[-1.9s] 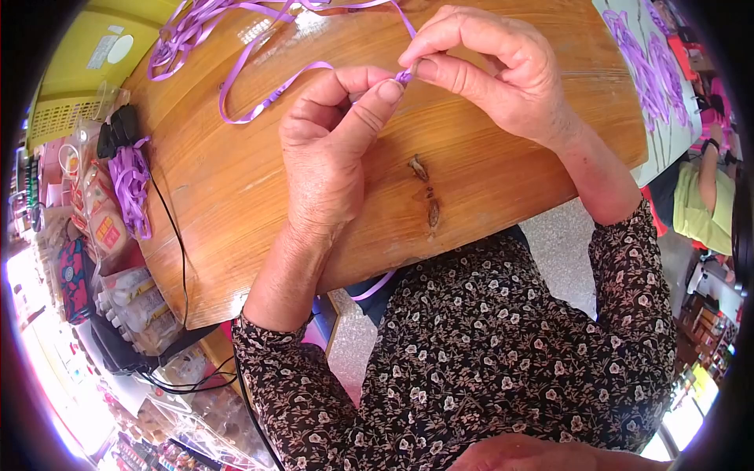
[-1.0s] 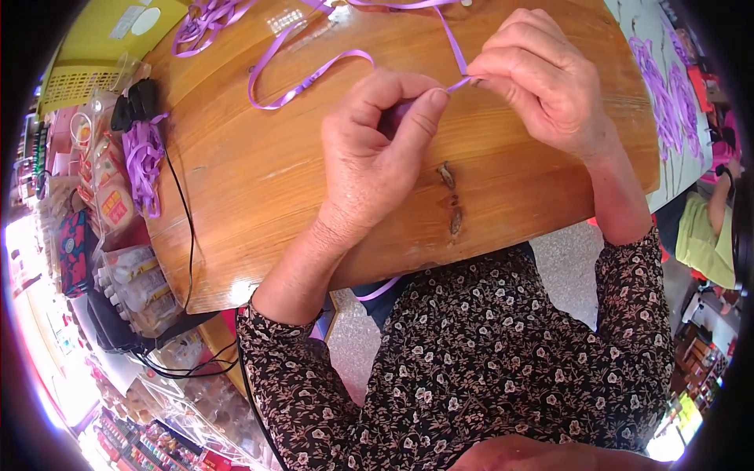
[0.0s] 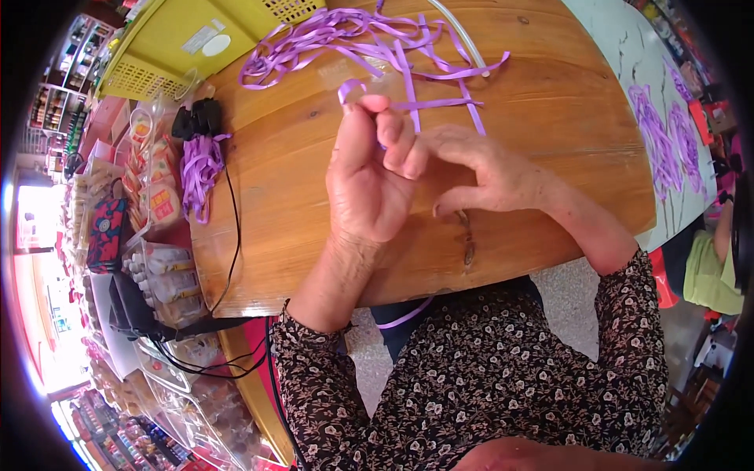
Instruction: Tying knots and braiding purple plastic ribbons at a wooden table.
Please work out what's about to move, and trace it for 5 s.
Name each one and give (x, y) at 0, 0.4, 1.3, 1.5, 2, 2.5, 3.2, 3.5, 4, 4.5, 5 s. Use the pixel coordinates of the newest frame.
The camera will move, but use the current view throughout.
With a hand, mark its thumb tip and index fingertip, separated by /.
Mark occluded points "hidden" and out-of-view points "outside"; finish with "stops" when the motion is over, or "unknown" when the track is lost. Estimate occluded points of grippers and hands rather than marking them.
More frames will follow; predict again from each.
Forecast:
purple ribbon with plastic clasp: (383, 118) (347, 138) (341, 132) (341, 114) (351, 120) (350, 119) (360, 131) (366, 144) (367, 143) (371, 140) (378, 143)
left hand: (348, 108)/(378, 101) (272, 107)/(295, 93) (457, 140)/(459, 126) (427, 127)/(429, 127) (424, 123)/(424, 123) (428, 132)/(423, 124) (437, 133)/(433, 119) (449, 137)/(447, 126) (441, 136)/(445, 130) (444, 143)/(447, 139) (462, 162)/(462, 157)
right hand: (436, 193)/(423, 161) (464, 168)/(465, 167) (483, 139)/(480, 125) (489, 119)/(484, 109) (472, 134)/(461, 106) (480, 130)/(473, 120) (475, 133)/(449, 112) (461, 135)/(444, 118) (459, 135)/(447, 127) (479, 148)/(463, 128) (478, 148)/(466, 139)

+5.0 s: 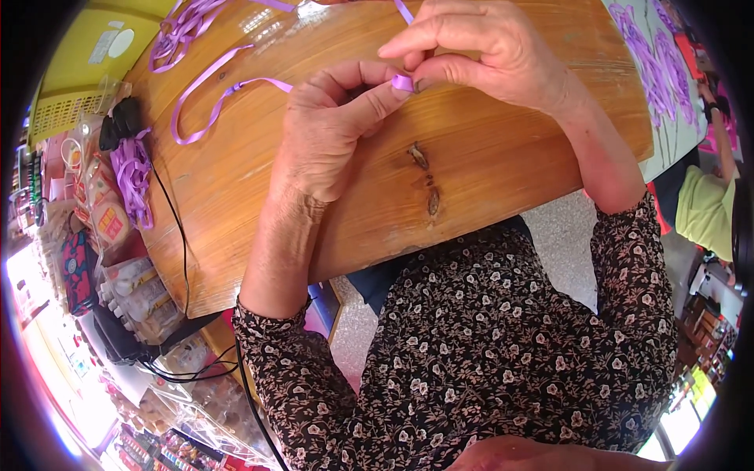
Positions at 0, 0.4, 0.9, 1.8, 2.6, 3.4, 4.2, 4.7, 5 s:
left hand: (406, 87)/(406, 80) (405, 74)/(402, 70) (392, 65)/(383, 52) (359, 63)/(379, 56) (376, 66)/(388, 62) (370, 64)/(388, 62) (393, 73)/(389, 60) (390, 70)/(389, 62) (399, 78)/(405, 67)
right hand: (425, 64)/(403, 54) (432, 71)/(425, 55) (414, 53)/(411, 53) (407, 37)/(396, 18) (418, 61)/(419, 44) (416, 63)/(412, 53) (439, 70)/(435, 56) (437, 58)/(428, 41) (421, 77)/(395, 55)

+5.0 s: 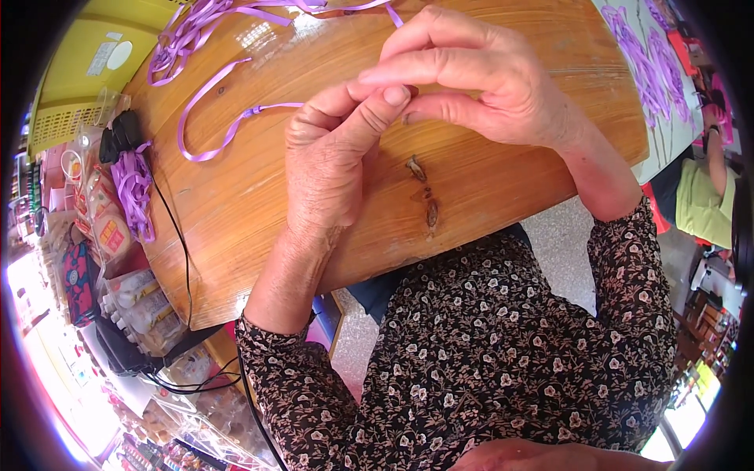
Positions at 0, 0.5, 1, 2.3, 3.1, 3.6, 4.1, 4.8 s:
purple ribbon with plastic clasp: (290, 105) (301, 91) (292, 92) (296, 102) (261, 93) (282, 82) (286, 78) (295, 80)
left hand: (394, 95)/(399, 84) (390, 93)/(396, 82) (374, 91)/(384, 87) (330, 84)/(343, 83) (353, 79)/(349, 70) (369, 84)/(367, 64) (376, 84)/(374, 75) (384, 91)/(387, 86)
right hand: (415, 94)/(389, 74) (416, 69)/(406, 65) (432, 59)/(431, 58) (461, 2)/outside (429, 93)/(405, 80) (408, 82)/(371, 71) (404, 74)/(388, 51) (416, 65)/(398, 65)

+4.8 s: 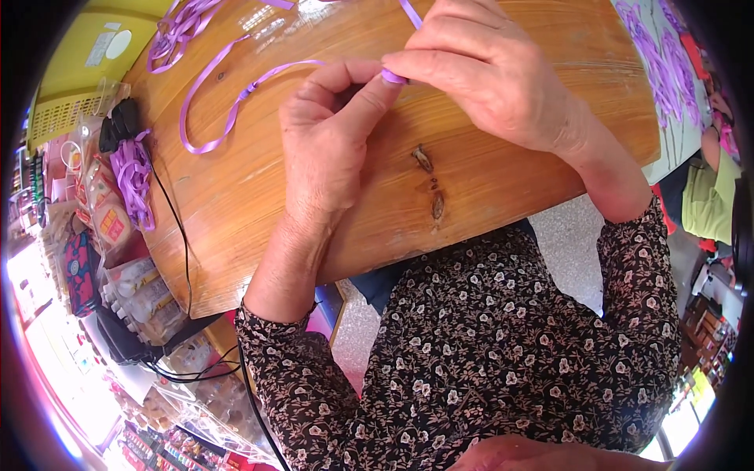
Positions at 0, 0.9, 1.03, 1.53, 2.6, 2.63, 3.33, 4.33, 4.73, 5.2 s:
purple ribbon with plastic clasp: (295, 64) (286, 74) (295, 67) (290, 74) (291, 78) (297, 73) (285, 83) (279, 77) (294, 70) (282, 75)
left hand: (390, 75)/(393, 71) (397, 77)/(389, 74) (401, 75)/(393, 70) (395, 80)/(392, 67) (382, 74)/(393, 63) (388, 73)/(398, 59) (391, 86)/(392, 64) (366, 74)/(371, 67) (381, 80)/(383, 73) (383, 77)/(384, 69)
right hand: (424, 49)/(405, 48) (429, 76)/(423, 55) (430, 70)/(428, 63) (414, 56)/(409, 62) (439, 66)/(431, 58) (442, 64)/(437, 57) (438, 71)/(406, 26) (438, 59)/(415, 15) (432, 52)/(426, 48) (457, 44)/(452, 37)

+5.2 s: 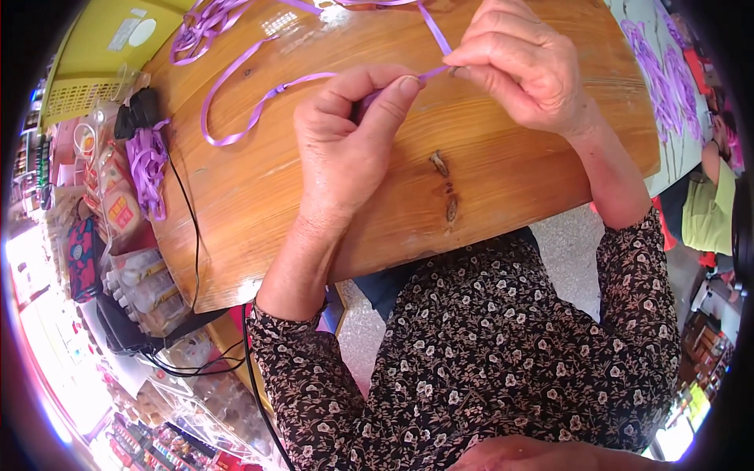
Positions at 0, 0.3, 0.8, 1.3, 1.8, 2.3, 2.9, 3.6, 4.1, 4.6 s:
purple ribbon with plastic clasp: (316, 77) (330, 84) (351, 64) (397, 83) (417, 105) (455, 47) (476, 46) (430, 62) (452, 148) (473, 143)
left hand: (408, 87)/(408, 79) (265, 66)/(257, 52) (302, 67)/(305, 58) (391, 78)/(392, 67) (400, 108)/(394, 90) (220, 171)/(216, 165) (168, 222)/(164, 219) (134, 205)/(136, 188) (293, 120)/(292, 89) (384, 93)/(386, 71)
right hand: (477, 60)/(474, 54) (482, 0)/outside (435, 68)/(408, 31) (424, 92)/(404, 64) (432, 107)/(433, 92) (633, 47)/(640, 45) (691, 62)/(689, 53) unknown

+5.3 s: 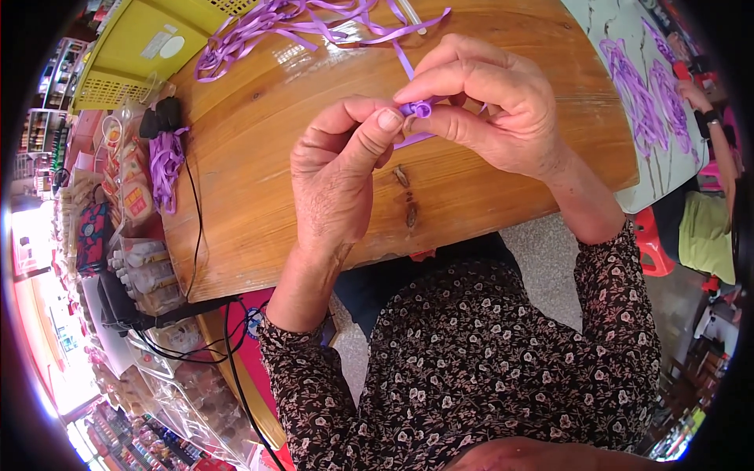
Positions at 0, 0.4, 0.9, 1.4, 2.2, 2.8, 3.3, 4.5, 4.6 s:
purple ribbon with plastic clasp: (412, 139) (423, 127) (393, 143) (389, 142) (398, 139) (399, 139) (399, 140) (394, 134) (393, 134)
left hand: (387, 116)/(392, 108) (400, 132)/(403, 130) (374, 136)/(376, 121) (370, 135)/(365, 118) (376, 134)/(370, 119) (380, 136)/(376, 123) (386, 141)/(381, 128) (389, 149)/(384, 133) (388, 148)/(384, 133)
right hand: (422, 122)/(408, 97) (428, 138)/(422, 107) (413, 136)/(395, 106) (415, 127)/(385, 100) (419, 121)/(402, 100) (419, 125)/(403, 112) (414, 129)/(401, 116) (415, 132)/(391, 112) (415, 132)/(392, 112)

